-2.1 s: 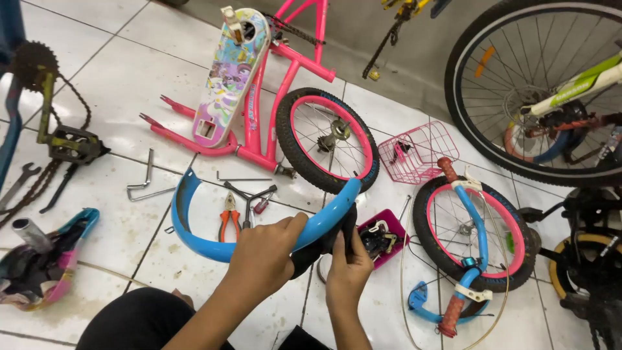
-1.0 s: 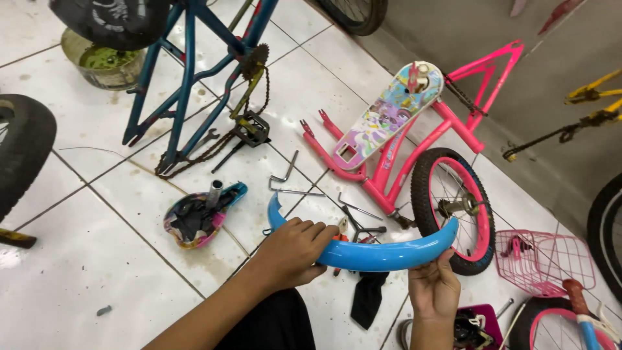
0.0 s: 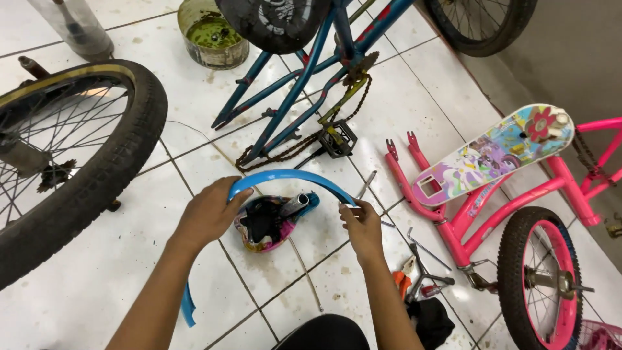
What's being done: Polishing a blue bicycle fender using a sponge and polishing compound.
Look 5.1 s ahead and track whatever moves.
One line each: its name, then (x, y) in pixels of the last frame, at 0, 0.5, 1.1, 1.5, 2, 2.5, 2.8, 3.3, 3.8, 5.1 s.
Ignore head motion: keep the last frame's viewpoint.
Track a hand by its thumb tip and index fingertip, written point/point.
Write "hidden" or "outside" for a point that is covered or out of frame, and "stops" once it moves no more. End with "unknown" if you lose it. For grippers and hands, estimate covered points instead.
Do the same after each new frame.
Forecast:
long blue bicycle fender: (243, 183) (238, 197) (251, 147) stops
left hand: (250, 190)/(240, 184) (249, 200)/(235, 192) (317, 244)/(329, 238) (428, 333)/(433, 308) outside outside outside outside outside outside
right hand: (340, 205)/(351, 201) (342, 219)/(347, 209) (359, 234)/(360, 223) (426, 300)/(420, 287) outside outside outside outside outside outside

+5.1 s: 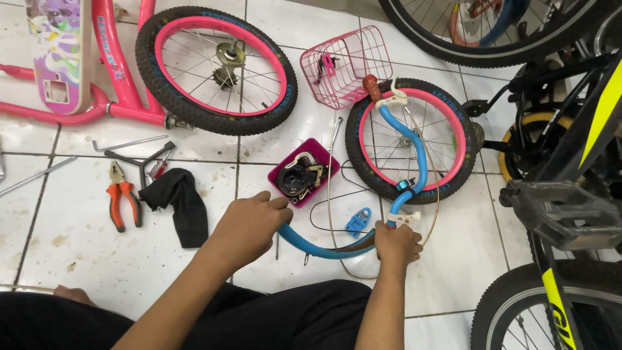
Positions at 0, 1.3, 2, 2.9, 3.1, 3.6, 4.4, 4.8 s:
short blue bicycle fender: (316, 251) (177, 252) (201, 210) (146, 222) (146, 228) (152, 225) (211, 204) (210, 205)
left hand: (258, 228)/(283, 222) (115, 325)/(116, 273) (218, 219)/(221, 217) (153, 234)/(157, 200) (153, 241)/(157, 207) (151, 238)/(154, 204) (204, 210)/(207, 182) (201, 213)/(205, 189)
right hand: (379, 226)/(396, 232) (223, 225)/(237, 231) (249, 166)/(260, 169) (275, 211)/(282, 206) (276, 209)/(281, 202) (266, 207)/(275, 204) (257, 231)/(256, 212) (268, 224)/(259, 223)

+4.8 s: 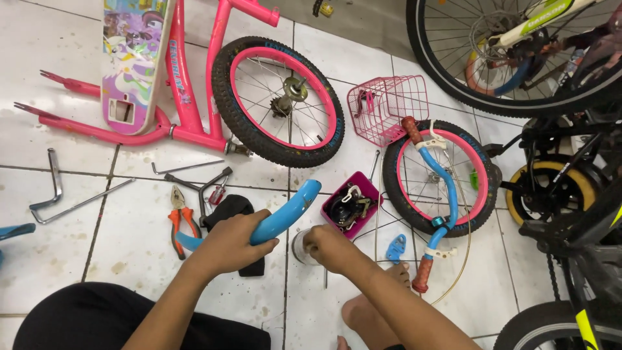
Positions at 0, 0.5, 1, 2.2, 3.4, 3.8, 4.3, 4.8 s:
short blue bicycle fender: (260, 230) (263, 230) (266, 227) (281, 222) (281, 223) (280, 223) (282, 224) (287, 225)
left hand: (277, 246)/(271, 218) (280, 242)/(276, 217) (282, 240)/(271, 228) (299, 229)/(295, 226) (298, 229)/(291, 227) (297, 228)/(290, 229) (299, 230)/(294, 227) (303, 235)/(301, 228)
right hand: (313, 250)/(303, 248) (321, 253)/(314, 247) (321, 242)/(314, 234) (321, 250)/(311, 243) (312, 258)/(305, 245) (314, 250)/(310, 249) (316, 256)/(316, 256) (322, 253)/(313, 252)

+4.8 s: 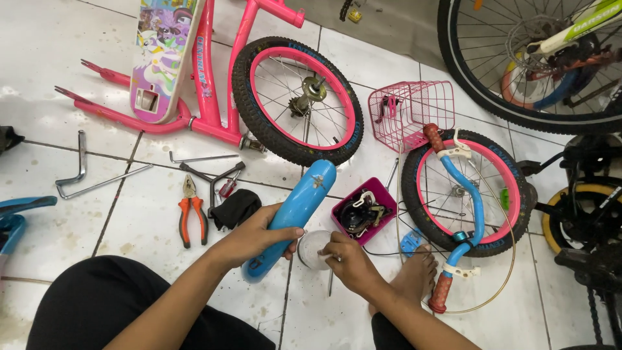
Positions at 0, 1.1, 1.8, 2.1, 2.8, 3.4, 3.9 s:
short blue bicycle fender: (290, 220) (287, 224) (284, 232) (286, 232) (295, 243) stops
small yellow sponge: (327, 254) (323, 253) (322, 247) (350, 209) (351, 208) (312, 227) (344, 206)
left hand: (304, 232)/(304, 225) (302, 236)/(307, 216) (301, 238)/(307, 214) (299, 241)/(309, 220) (303, 259)/(307, 250) (300, 255)/(306, 247) (303, 261)/(306, 252)
right hand: (329, 257)/(319, 254) (321, 253)/(316, 252) (324, 253)/(318, 242) (346, 213)/(350, 201) (349, 210)/(350, 202) (316, 230)/(309, 220) (344, 211)/(338, 202)

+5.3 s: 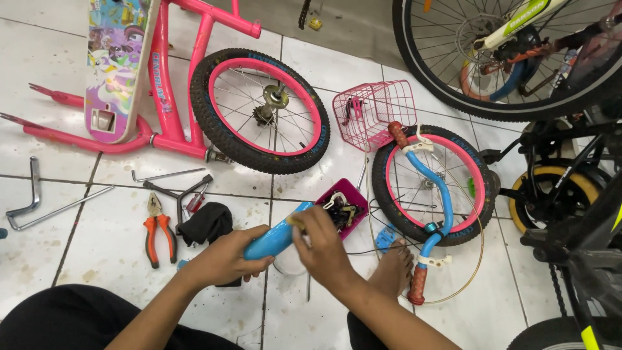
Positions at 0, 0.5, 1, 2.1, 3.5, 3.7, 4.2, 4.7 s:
small yellow sponge: (294, 221) (276, 239) (294, 217) (277, 239) (313, 210) (280, 239) (302, 212) (294, 222)
left hand: (273, 261)/(271, 254) (268, 263)/(276, 234) (265, 268)/(276, 236) (266, 273)/(269, 258) (263, 276)/(264, 262) (261, 275)/(270, 258) (261, 267)/(262, 256) (268, 266)/(281, 246)
right hand: (294, 225)/(291, 218) (278, 246)/(275, 241) (297, 223)/(292, 216) (282, 245)/(276, 238) (315, 214)/(311, 207) (283, 243)/(279, 235) (306, 217)/(301, 211) (298, 232)/(296, 227)

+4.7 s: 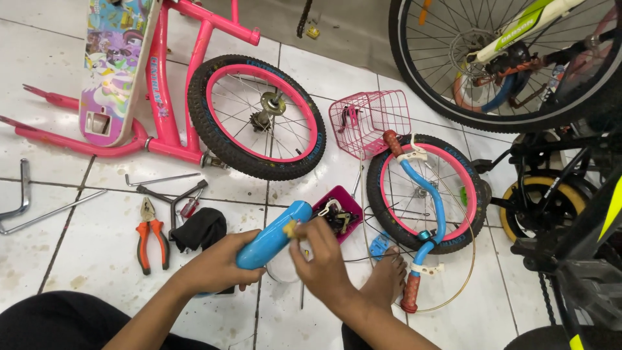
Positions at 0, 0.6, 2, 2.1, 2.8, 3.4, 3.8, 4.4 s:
small yellow sponge: (291, 229) (298, 219) (295, 225) (309, 214) (302, 218) (283, 226) (290, 221) (262, 248)
left hand: (263, 273)/(277, 253) (264, 272)/(279, 238) (263, 271)/(279, 239) (264, 272)/(280, 236) (266, 272)/(280, 232) (269, 272)/(283, 230) (268, 270)/(281, 233) (261, 272)/(282, 235)
right hand: (294, 239)/(293, 234) (302, 226)/(303, 224) (301, 231)/(301, 225) (312, 221)/(311, 214) (307, 227)/(306, 220) (287, 232)/(283, 221) (294, 228)/(289, 216) (267, 253)/(262, 245)

